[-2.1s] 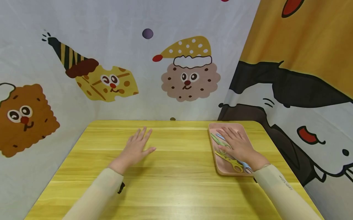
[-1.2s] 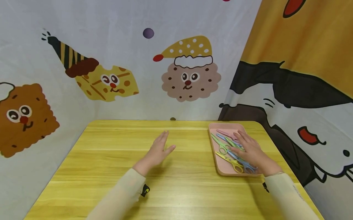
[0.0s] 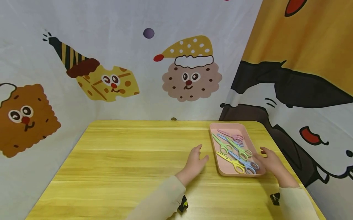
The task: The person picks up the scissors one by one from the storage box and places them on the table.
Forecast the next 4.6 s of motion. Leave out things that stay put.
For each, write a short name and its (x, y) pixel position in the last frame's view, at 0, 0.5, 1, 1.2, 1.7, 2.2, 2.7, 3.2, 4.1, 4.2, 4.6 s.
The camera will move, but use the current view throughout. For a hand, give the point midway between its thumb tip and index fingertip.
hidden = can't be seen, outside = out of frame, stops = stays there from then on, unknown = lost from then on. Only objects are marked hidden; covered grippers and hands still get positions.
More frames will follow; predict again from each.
pink storage tray: (236, 149) (236, 149) (236, 149) (236, 149) (236, 149) (234, 149) (228, 149) (222, 149) (211, 148) (210, 148) (206, 148)
left hand: (206, 150) (215, 152) (220, 156) (220, 157) (219, 158) (217, 158) (211, 158) (204, 158) (193, 158) (192, 158) (188, 158)
right hand: (260, 151) (261, 157) (261, 158) (261, 158) (261, 158) (259, 159) (253, 160) (246, 158) (235, 157) (233, 157) (229, 157)

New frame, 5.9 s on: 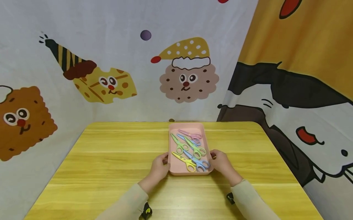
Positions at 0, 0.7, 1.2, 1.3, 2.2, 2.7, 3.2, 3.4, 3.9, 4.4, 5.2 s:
pink storage tray: (189, 149) (184, 148) (181, 148) stops
green scissors: (195, 147) (195, 147) (195, 147) (195, 147) (195, 147) (195, 147) (195, 147) (195, 147) (195, 147) (195, 147) (185, 146)
left hand: (170, 159) (164, 158) (162, 159) (161, 158) (161, 159) (161, 153) stops
right hand: (211, 158) (205, 157) (202, 158) (202, 158) (201, 157) (202, 156) (198, 148) (193, 146) (185, 148) (183, 148) (187, 155)

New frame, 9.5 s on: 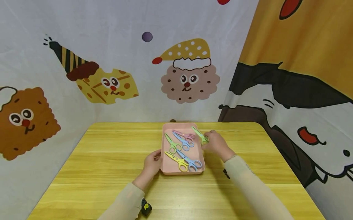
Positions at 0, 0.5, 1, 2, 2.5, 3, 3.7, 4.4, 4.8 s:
green scissors: (201, 136) (205, 135) (209, 137) stops
right hand: (204, 142) (208, 140) (214, 143) (213, 147) (212, 145) (212, 143) (212, 142) stops

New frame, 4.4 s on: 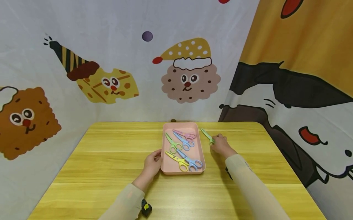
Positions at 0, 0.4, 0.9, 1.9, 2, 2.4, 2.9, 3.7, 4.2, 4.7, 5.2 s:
blue scissors: (190, 161) (190, 161) (190, 161) (190, 161) (190, 161) (190, 161) (190, 161) (187, 158) (184, 160) (183, 160) (183, 155)
right hand: (213, 142) (212, 140) (207, 137) (190, 146) (189, 148) (187, 153) (186, 158) (190, 166) (190, 163) (189, 164) (188, 161)

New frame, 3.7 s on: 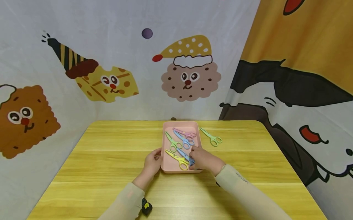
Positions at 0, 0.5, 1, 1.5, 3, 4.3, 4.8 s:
blue scissors: (187, 157) (185, 159) (183, 159) (183, 154) (191, 144) (206, 136) (210, 134)
right hand: (191, 165) (190, 162) (189, 162) (189, 160) (197, 149) (207, 141) (213, 139)

